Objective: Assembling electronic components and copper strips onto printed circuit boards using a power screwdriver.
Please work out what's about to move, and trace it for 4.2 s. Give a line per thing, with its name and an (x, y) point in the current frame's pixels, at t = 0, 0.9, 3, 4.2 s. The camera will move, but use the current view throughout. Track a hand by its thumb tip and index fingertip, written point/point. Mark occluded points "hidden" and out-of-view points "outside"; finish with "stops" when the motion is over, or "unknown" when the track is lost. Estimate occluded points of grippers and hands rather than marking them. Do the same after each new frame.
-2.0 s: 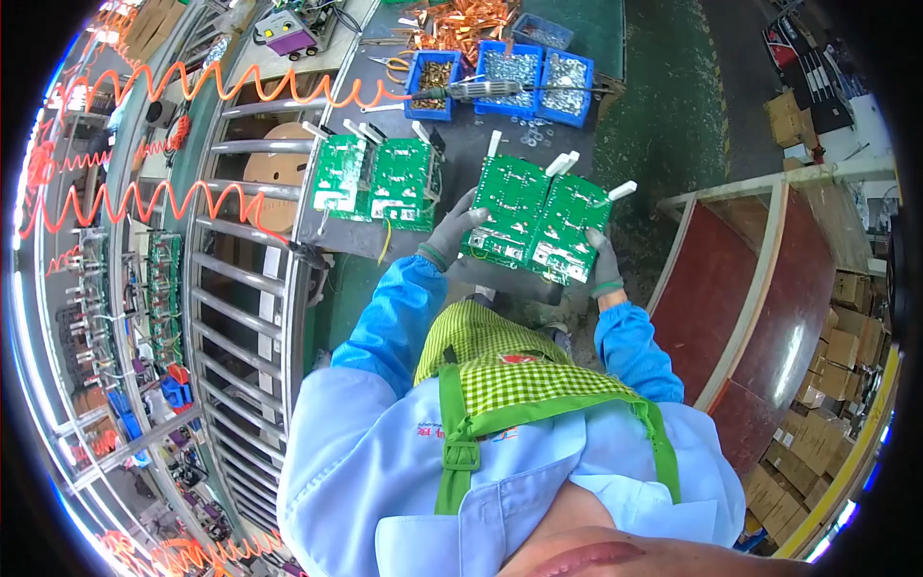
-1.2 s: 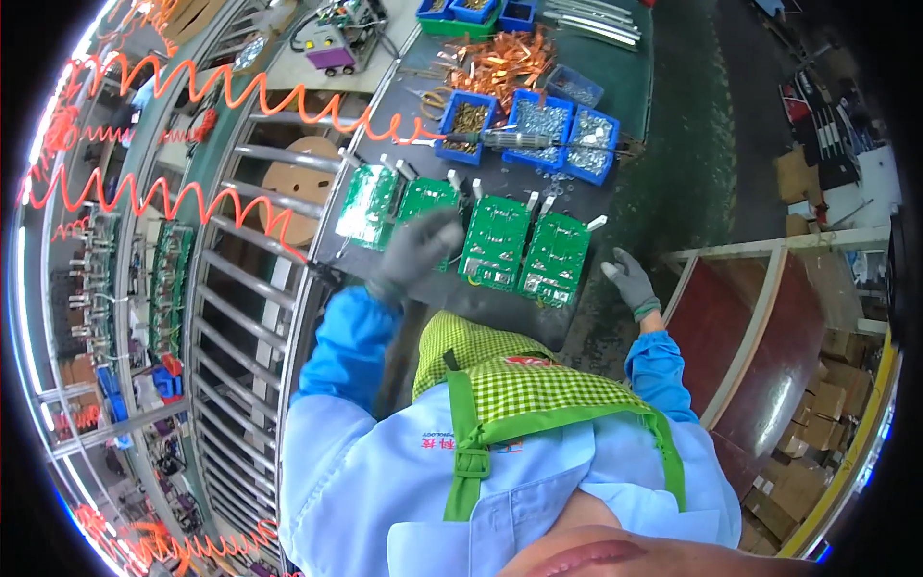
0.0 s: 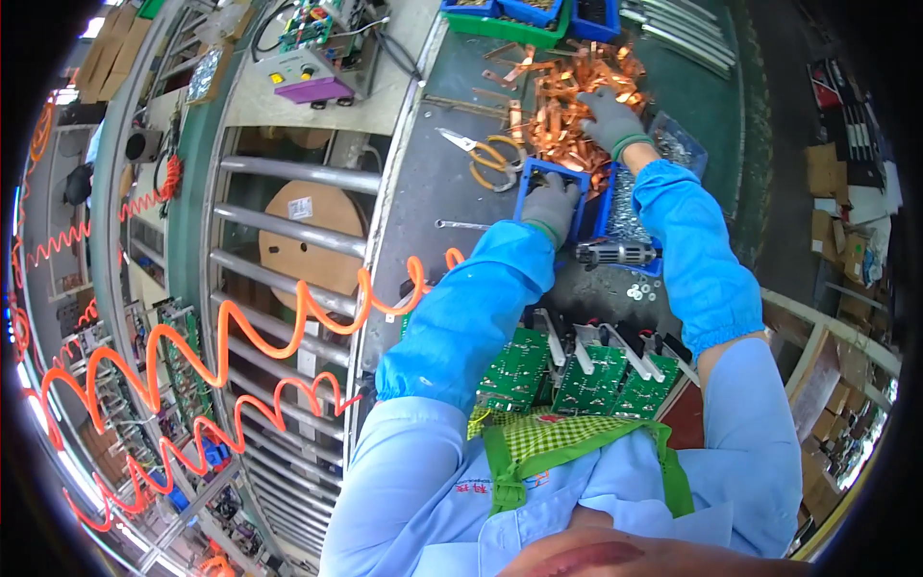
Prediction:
bunch of copper strips: hidden (555, 118) (637, 382) (642, 391)
left hand: (559, 214)/(568, 188) (570, 214)/(572, 201) (485, 383)/(500, 376) (393, 334)/(403, 332)
right hand: (585, 121)/(583, 93) (572, 111)/(554, 97) (651, 412)/(661, 396) (495, 439)/(500, 432)

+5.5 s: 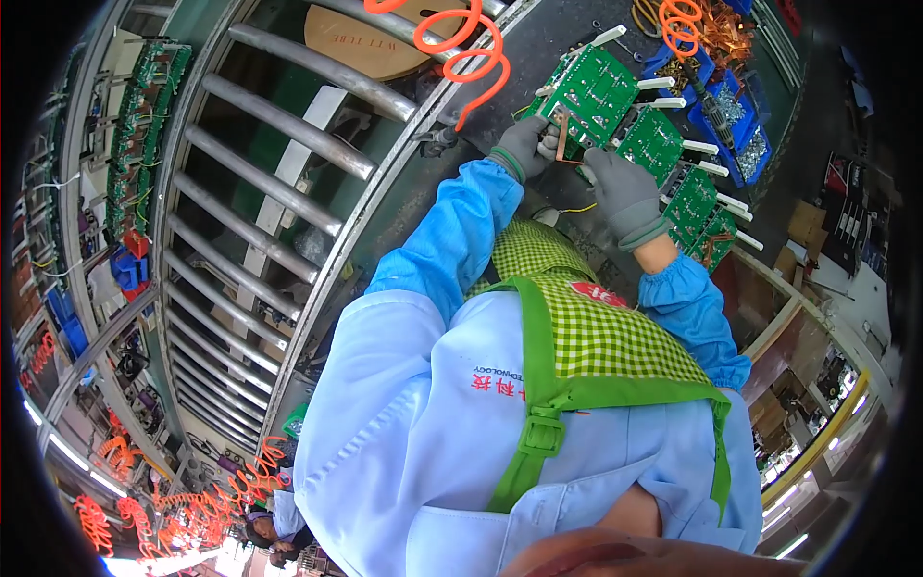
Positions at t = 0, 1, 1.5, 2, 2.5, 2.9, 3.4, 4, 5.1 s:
bent copper strip: (562, 137) (545, 137) (521, 139) (520, 139) (511, 150) (517, 144) (544, 139) (544, 136) (552, 142)
left hand: (543, 117)/(548, 123) (542, 120)/(546, 125) (510, 121)/(514, 126) (507, 124)/(506, 129) (503, 129)/(503, 133) (507, 127)/(510, 131) (537, 122)/(542, 126) (542, 121)/(549, 123) (550, 128)/(556, 125)
right hand: (594, 172)/(591, 161) (572, 162)/(584, 135) (767, 164)/(771, 158) (742, 150)/(744, 146) (712, 118)/(705, 111) (728, 112)/(728, 106) (586, 123)/(584, 109) (561, 104)/(556, 100) (553, 117)/(563, 112)

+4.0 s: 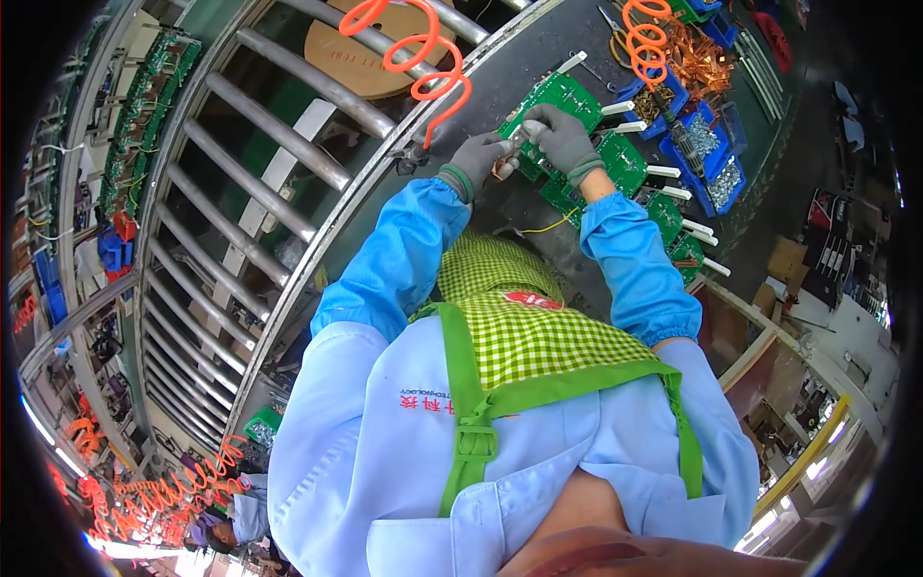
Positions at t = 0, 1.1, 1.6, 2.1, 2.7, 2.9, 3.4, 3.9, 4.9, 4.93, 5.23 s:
bent copper strip: (506, 156) (513, 162) (505, 165) (507, 165) (479, 166) (475, 163) (494, 162) stops
bent copper strip: hidden hidden hidden hidden hidden hidden (658, 273) (639, 239) (540, 182) (541, 181) (519, 183)
left hand: (509, 143)/(516, 146) (515, 150)/(522, 148) (507, 149)/(516, 147) (509, 148)/(516, 149) (471, 163)/(479, 160) (451, 181)/(465, 179) (515, 200)/(524, 190) (513, 168)/(519, 168) (535, 165)/(544, 168) (538, 167)/(544, 170) (525, 164)/(528, 173)
right hand: (526, 127)/(523, 123) (518, 139)/(529, 135) (517, 143)/(519, 135) (519, 145)/(527, 129) (675, 178)/(681, 174) (752, 233)/(752, 229) (658, 284)/(664, 285) (648, 275)/(653, 267) (543, 213)/(544, 203) (539, 214)/(541, 203) (648, 180)/(657, 160)

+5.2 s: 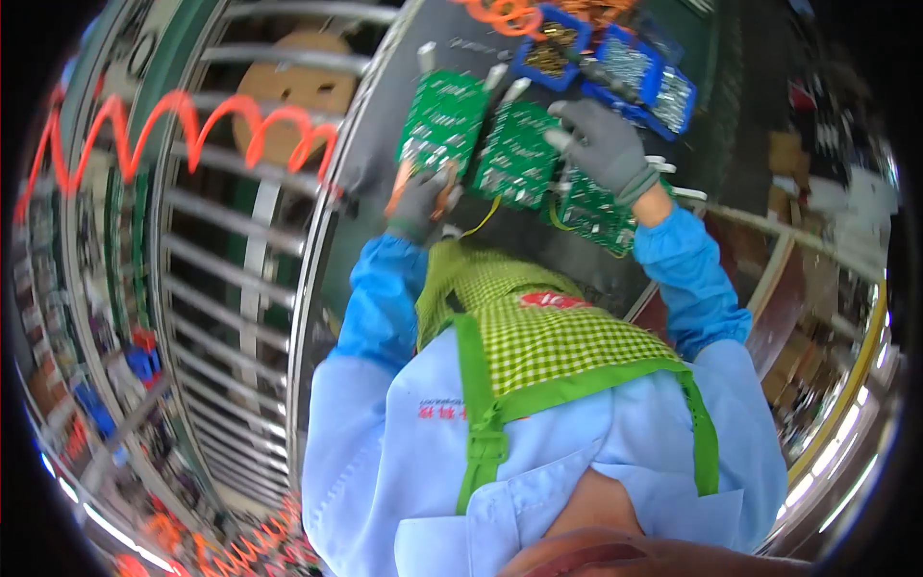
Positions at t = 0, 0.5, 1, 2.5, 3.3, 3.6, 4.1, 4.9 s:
left hand: (443, 172)/(452, 178) (425, 185)/(429, 185) (416, 189)/(421, 193) (452, 171)/(460, 171) (456, 174)/(462, 170) (460, 172)/(466, 167) (461, 174)/(465, 168) (456, 183)/(462, 179)
right hand: (557, 138)/(561, 113) (680, 106)/(681, 95) (667, 89)/(667, 85) (453, 161)/(452, 151) (463, 164)/(459, 153) (467, 163)/(464, 153) (462, 165)/(464, 154) (461, 177)/(461, 155)

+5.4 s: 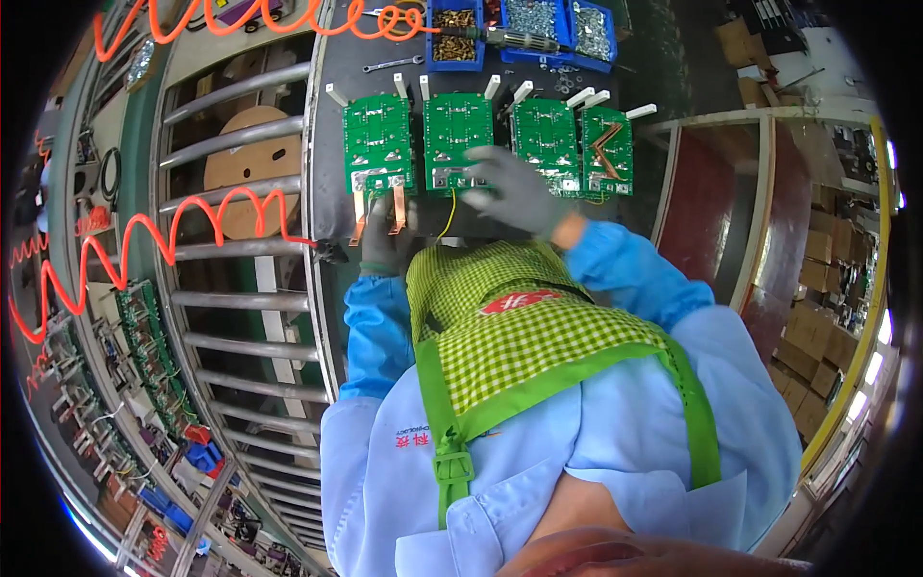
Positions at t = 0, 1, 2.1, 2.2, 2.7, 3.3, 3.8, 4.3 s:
bent copper strip: hidden (520, 171) (455, 203) (447, 208) (438, 227) (430, 235) (432, 233) (439, 227)
left hand: (394, 206)/(399, 194) (436, 186)/(449, 185) (444, 187)/(453, 191) (440, 194)/(449, 196) (431, 203)/(442, 209) (426, 212)/(431, 211) (426, 211)/(434, 212) (431, 202)/(442, 207)
right hand: (474, 199)/(475, 176) (566, 175)/(572, 166) (482, 176)/(469, 144) (527, 81)/(526, 55) (595, 40)/(593, 30) (587, 38)/(583, 30) (544, 35)/(530, 28) (539, 22)/(537, 17)

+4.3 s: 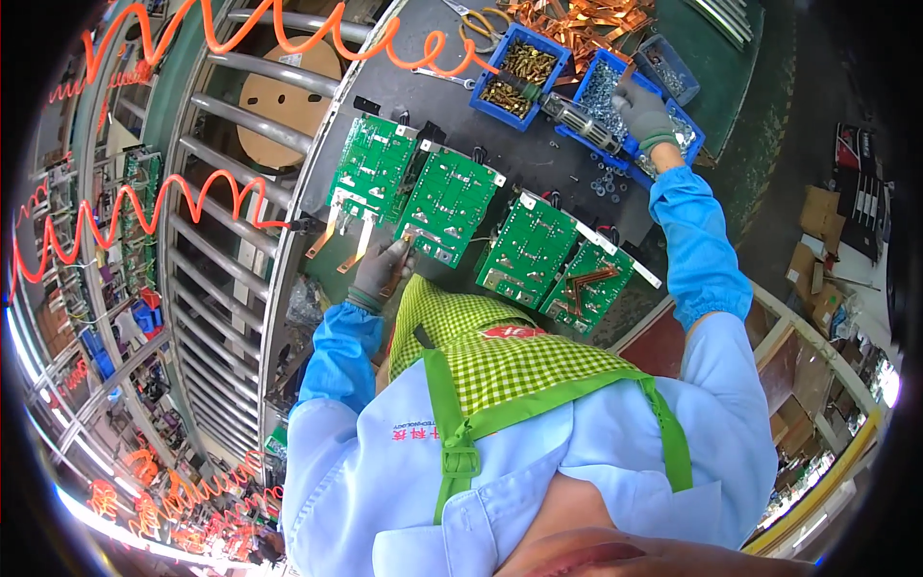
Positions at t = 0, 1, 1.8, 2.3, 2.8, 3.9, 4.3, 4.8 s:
bent copper strip: hidden hidden hidden hidden hidden (497, 277) (462, 276) (460, 280)
left hand: (402, 240)/(411, 247) (421, 230)/(430, 229) (425, 233)/(434, 229) (425, 239)/(434, 229) (415, 248)/(420, 237) (454, 267)/(465, 254) (452, 247)/(461, 241) (461, 228)/(471, 234)
right hand: (617, 103)/(618, 97) (422, 220)/(422, 209) (426, 230)/(426, 221) (418, 232)/(435, 220) (409, 257)/(420, 235) (505, 316)/(511, 309) (482, 314)/(485, 304) (477, 311)/(479, 301)

